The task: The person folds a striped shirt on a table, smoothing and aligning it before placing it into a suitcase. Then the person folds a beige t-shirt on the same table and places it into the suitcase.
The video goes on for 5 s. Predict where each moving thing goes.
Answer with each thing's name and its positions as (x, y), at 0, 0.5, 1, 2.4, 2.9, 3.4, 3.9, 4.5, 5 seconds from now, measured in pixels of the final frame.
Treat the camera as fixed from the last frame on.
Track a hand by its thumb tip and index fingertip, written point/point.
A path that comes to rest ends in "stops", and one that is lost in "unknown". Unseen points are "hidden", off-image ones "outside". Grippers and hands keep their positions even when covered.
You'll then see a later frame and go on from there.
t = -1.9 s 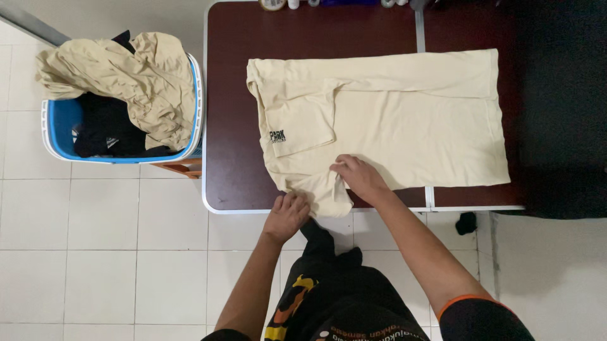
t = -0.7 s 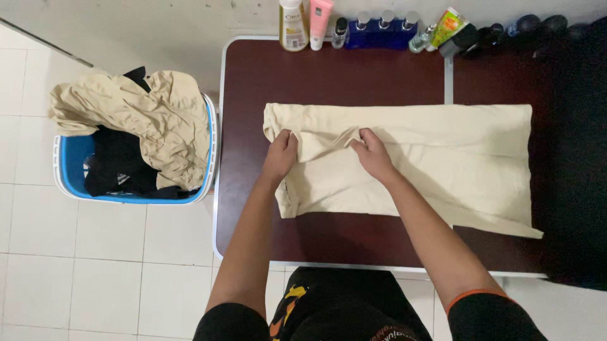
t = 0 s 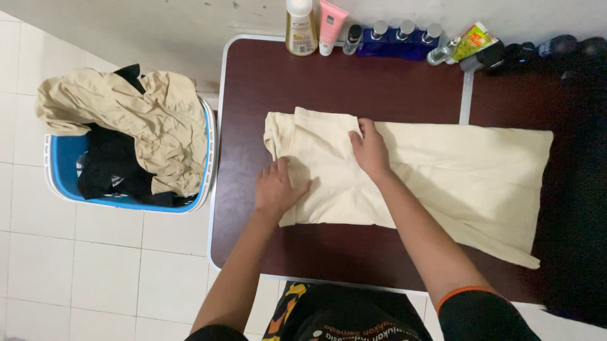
cream t-shirt with small black print: (403, 177) (404, 177) (401, 170) (399, 169) (400, 169) (397, 168) (391, 169) (397, 171) (405, 176)
left hand: (311, 183)/(286, 160) (290, 207)/(283, 206) (269, 204)/(267, 201) (372, 177)/(374, 170) (376, 179)/(376, 174) (374, 195)/(346, 168) (438, 199)/(432, 167) (446, 195)/(439, 163) (501, 192)/(489, 177)
right hand: (351, 134)/(360, 123) (389, 188)/(403, 170) (478, 237)/(493, 224) (512, 207)/(517, 199) (493, 203)/(490, 196) (499, 215)/(527, 203) (507, 206)/(520, 200) (517, 200)/(516, 198) (517, 187)/(522, 181)

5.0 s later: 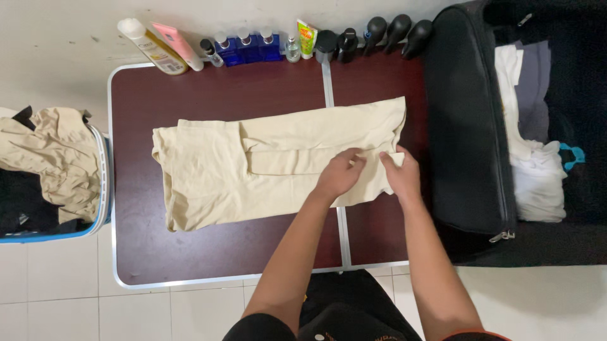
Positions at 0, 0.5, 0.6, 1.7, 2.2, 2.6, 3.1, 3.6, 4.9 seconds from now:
cream t-shirt with small black print: (285, 165) (269, 164) (263, 169) (263, 167) (241, 168) (230, 172) (205, 178) (196, 176) (215, 174)
left hand: (360, 160)/(356, 150) (309, 148)/(304, 144) (314, 141)/(308, 135) (300, 171)/(293, 164) (267, 190)/(259, 181) (229, 207)/(224, 198) (192, 220)/(190, 206) (157, 224)/(156, 209) (161, 145)/(161, 151)
right hand: (382, 154)/(391, 148) (358, 144)/(366, 140) (343, 149)/(352, 141) (330, 108)/(330, 95) (289, 101)/(290, 94) (248, 114)/(247, 112) (202, 130)/(197, 123) (164, 137)/(157, 134) (255, 154)/(270, 137)

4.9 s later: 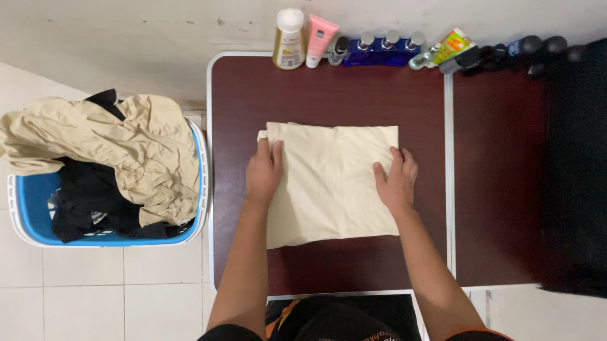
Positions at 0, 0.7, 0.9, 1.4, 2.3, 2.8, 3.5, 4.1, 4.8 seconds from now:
cream t-shirt with small black print: (332, 183) (331, 180) (332, 180) (329, 179) (325, 183) (317, 183) stops
left hand: (279, 145)/(271, 150) (283, 159)/(259, 141) (301, 164)/(284, 136) (334, 184)/(318, 153) (378, 170)/(371, 162) (369, 162)/(364, 161) (367, 184)/(368, 175) (375, 213)/(366, 179) (362, 180)/(357, 167)
right hand: (376, 166)/(394, 149) (378, 173)/(400, 164) (383, 172)/(402, 166) (355, 172)/(366, 147) (377, 178)/(395, 159) (369, 199)/(382, 168) (364, 202)/(369, 189) (368, 167)/(373, 145) (362, 166)/(374, 167)

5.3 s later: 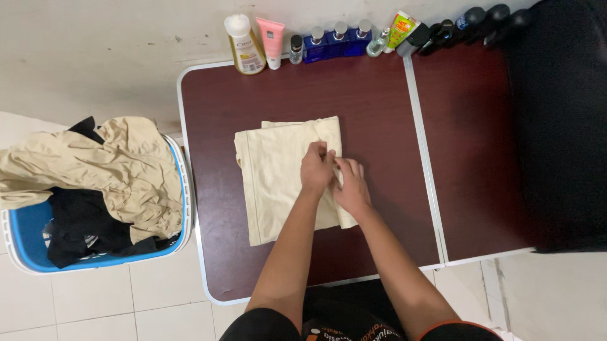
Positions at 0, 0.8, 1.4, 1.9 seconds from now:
cream t-shirt with small black print: (294, 179) (300, 177) (301, 179) (310, 172)
left hand: (332, 151)/(323, 145) (330, 178)/(331, 164) (335, 180)/(331, 162) (331, 177)/(327, 160)
right hand: (332, 179)/(337, 155) (336, 182)/(343, 153) (335, 172)/(351, 147) (342, 163)/(351, 137)

